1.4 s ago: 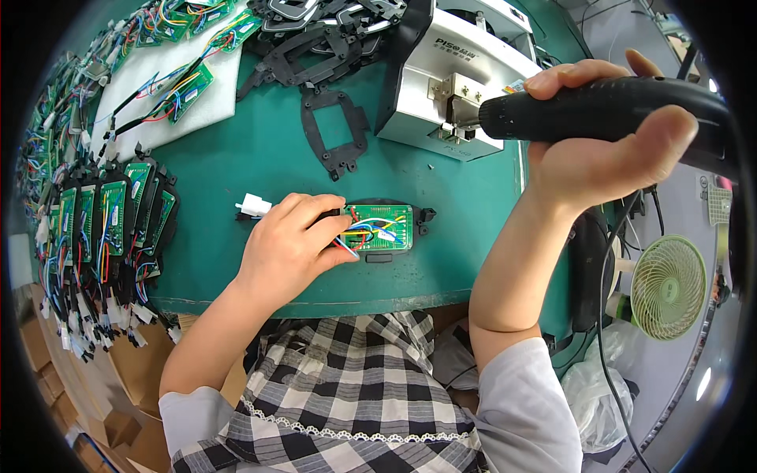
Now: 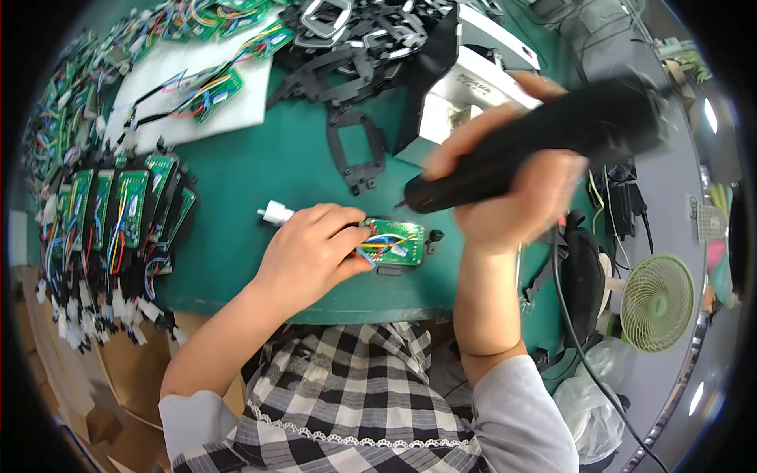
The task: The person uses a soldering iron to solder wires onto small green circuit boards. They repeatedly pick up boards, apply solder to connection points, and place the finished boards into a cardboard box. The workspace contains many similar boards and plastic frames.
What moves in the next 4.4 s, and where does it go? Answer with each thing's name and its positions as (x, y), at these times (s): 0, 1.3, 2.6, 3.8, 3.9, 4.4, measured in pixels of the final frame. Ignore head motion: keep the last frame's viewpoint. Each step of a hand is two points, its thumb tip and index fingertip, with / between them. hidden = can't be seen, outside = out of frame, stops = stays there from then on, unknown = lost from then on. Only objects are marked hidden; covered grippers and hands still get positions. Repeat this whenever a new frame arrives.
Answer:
black electric screwdriver: (532, 144) (478, 208) (535, 184) (549, 199) (549, 199) (545, 194)
green circuit board in black frame: (390, 242) (376, 239) (125, 209) stops
black plastic frame: hidden hidden hidden (371, 224) (366, 207) (366, 222)
left hand: (367, 267)/(363, 235) (364, 235)/(362, 224) (155, 184)/(116, 159) (356, 206)/(366, 184) (350, 188)/(360, 166) (280, 49)/(251, 25)
right hand: (578, 165)/(510, 74) (462, 272)/(436, 143) (605, 182)/(553, 128) (615, 206)/(575, 142) (615, 206)/(574, 142) (612, 202)/(565, 140)

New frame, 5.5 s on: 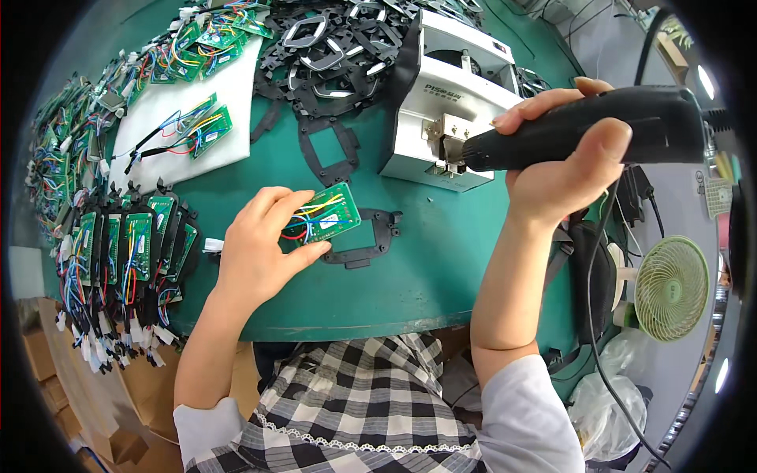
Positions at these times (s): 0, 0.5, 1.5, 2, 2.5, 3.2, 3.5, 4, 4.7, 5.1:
black electric screwdriver: (580, 130) (556, 161) (471, 150) (596, 139) (554, 167) (490, 230) (499, 195) (501, 205) (590, 167) (571, 143)
black plastic frame: (357, 238) (357, 238) (354, 242) (365, 246) stops
green circuit board with wires: (324, 215) (332, 222) (347, 236) (363, 239) stops
left hand: (317, 250)/(307, 199) (324, 255)/(314, 205) (346, 267)/(342, 222) (349, 275)/(352, 224) stops
right hand: (627, 123)/(578, 77) (620, 165)/(553, 97) (440, 190)/(423, 114) (662, 146)/(602, 79) (614, 175)/(552, 102) (463, 302)/(449, 168) (500, 234)/(466, 141) (524, 231)/(483, 150) (670, 185)/(607, 101) (629, 141)/(570, 79)

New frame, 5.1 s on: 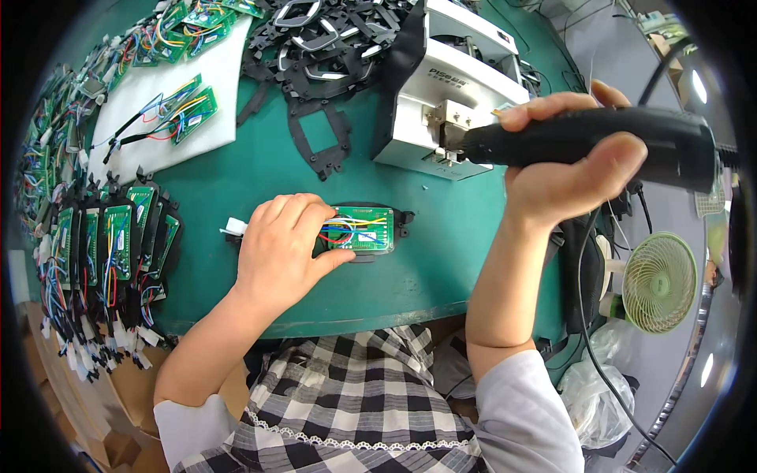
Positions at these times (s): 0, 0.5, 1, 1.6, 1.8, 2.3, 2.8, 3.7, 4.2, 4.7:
black electric screwdriver: (588, 140) (447, 107) (395, 101) (593, 126) (576, 128) (427, 175) (396, 208) (505, 163) (504, 180) (520, 184)
black plastic frame: (362, 234) (365, 236) (364, 243) (361, 232) (358, 233) (362, 249) (359, 256) (58, 234) (45, 267) (45, 267)
green circuit board with wires: (360, 229) (366, 230) (361, 236) (360, 228) (358, 229) (352, 230) (341, 240) (55, 233) (43, 266) (43, 266)
left hand: (343, 260)/(330, 216) (341, 255)/(335, 227) (341, 256)/(335, 224) (329, 237)/(323, 223) (327, 236)/(322, 223) (327, 235)/(325, 225) (330, 228)/(325, 224) (55, 268)/(43, 255) (321, 84)/(300, 48) (333, 117)/(344, 100)
right hand: (652, 148)/(587, 75) (445, 115)/(406, 65) (327, 201)/(327, 97) (652, 137)/(585, 66) (644, 143)/(565, 65) (422, 226)/(386, 116) (340, 307)/(335, 134) (575, 143)/(513, 106) (577, 167)/(520, 119) (588, 177)/(535, 123)

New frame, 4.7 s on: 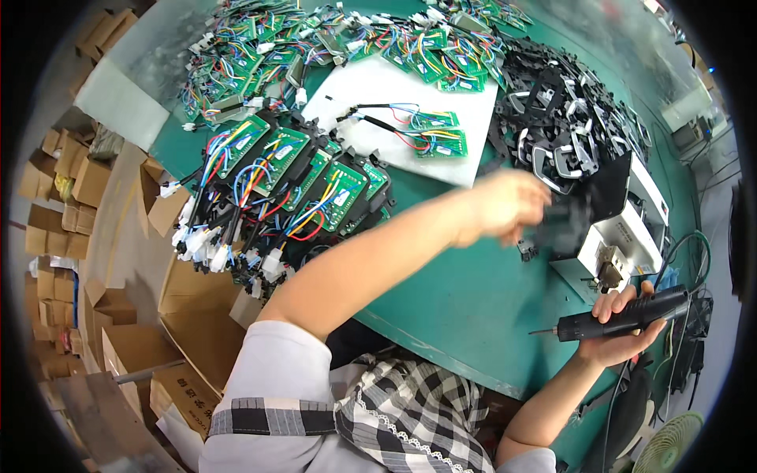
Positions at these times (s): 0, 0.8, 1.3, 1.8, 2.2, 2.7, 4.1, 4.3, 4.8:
black electric screwdriver: (623, 315) (618, 313) (619, 313) (620, 312) (618, 309) (625, 316) (688, 320) (685, 305) (688, 310)
black plastic frame: (556, 225) (501, 310) stops
wired circuit board with grey display: hidden (281, 73) (257, 66) (209, 126) hidden hidden hidden hidden hidden
green circuit board with wires: (435, 121) (435, 121) (435, 121) (435, 121) (435, 121) (433, 121) (507, 320) (508, 322) (493, 295)
left hand: (542, 216)/(548, 206) (311, 99)/(258, 113) (249, 47)/(258, 64) (195, 142)/(197, 127) (344, 95)/(353, 67) (426, 129)/(429, 97) (484, 334)/(504, 307) (481, 336)/(504, 310) (460, 312)/(481, 278)
right hand: (663, 324)/(648, 276) (657, 325)/(639, 279) (658, 322)/(639, 276) (661, 322)/(641, 275) (661, 318)/(641, 272) (664, 323)/(646, 280) (708, 338)/(702, 278) (708, 310)/(699, 266) (692, 326)/(695, 260)

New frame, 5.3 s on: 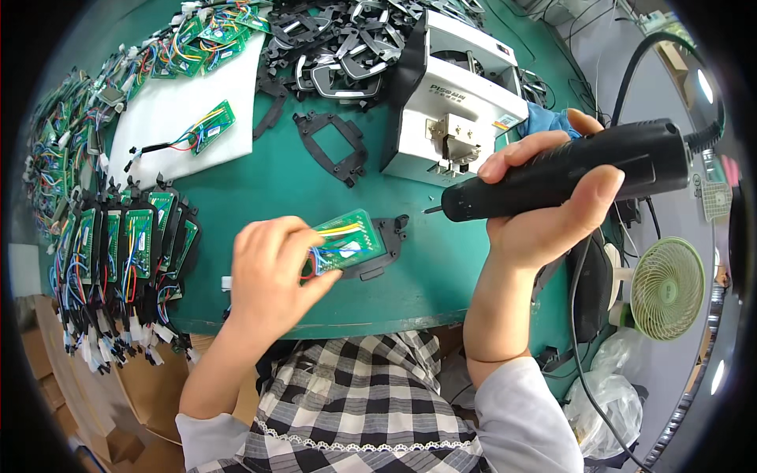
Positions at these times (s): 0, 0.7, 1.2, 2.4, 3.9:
black electric screwdriver: (565, 171) (500, 157) (483, 157) (520, 193) (577, 140)
black plastic frame: (371, 251) (370, 251) (372, 252) (382, 241) (392, 252)
green circuit board with wires: (348, 241) (368, 245) (370, 246) (379, 237) (389, 247)
left hand: (325, 274)/(314, 244) (353, 280)/(345, 243) (354, 279)/(346, 241) (362, 270)/(344, 227) (360, 266)/(359, 240)
right hand: (625, 179)/(565, 110) (496, 169)/(472, 111) (465, 191)/(437, 116) (539, 212)/(503, 140) (627, 137)/(589, 81)

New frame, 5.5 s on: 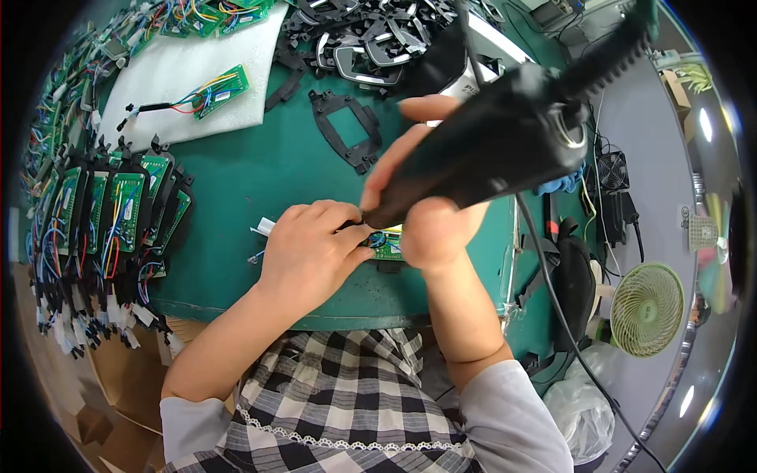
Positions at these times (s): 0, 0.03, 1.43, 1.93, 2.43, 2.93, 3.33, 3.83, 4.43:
black electric screwdriver: (479, 148) (492, 153) (483, 222) (527, 214) (550, 195) (538, 201) (540, 206) stops
black plastic frame: (387, 251) (389, 250) (378, 256) (383, 246) (201, 214) (193, 210) stops
green circuit board with wires: (386, 242) (389, 242) (374, 235) (383, 238) (198, 210) (188, 208) stops
black plastic frame: hidden hidden hidden hidden hidden hidden (351, 61) (332, 58) (371, 245)
left hand: (362, 251)/(362, 233) (362, 251)/(360, 232) (353, 239)/(350, 233) (359, 246)/(359, 210) (199, 245)/(175, 208) (337, 87)/(334, 63) (352, 82)/(348, 45) (302, 42)/(310, 37) (195, 114)/(195, 69)
right hand: (445, 207)/(423, 105) (460, 198)/(433, 104) (474, 284)/(443, 149) (614, 236)/(557, 142) (617, 202)/(571, 145) (596, 205)/(554, 156) (598, 210)/(562, 161) stops

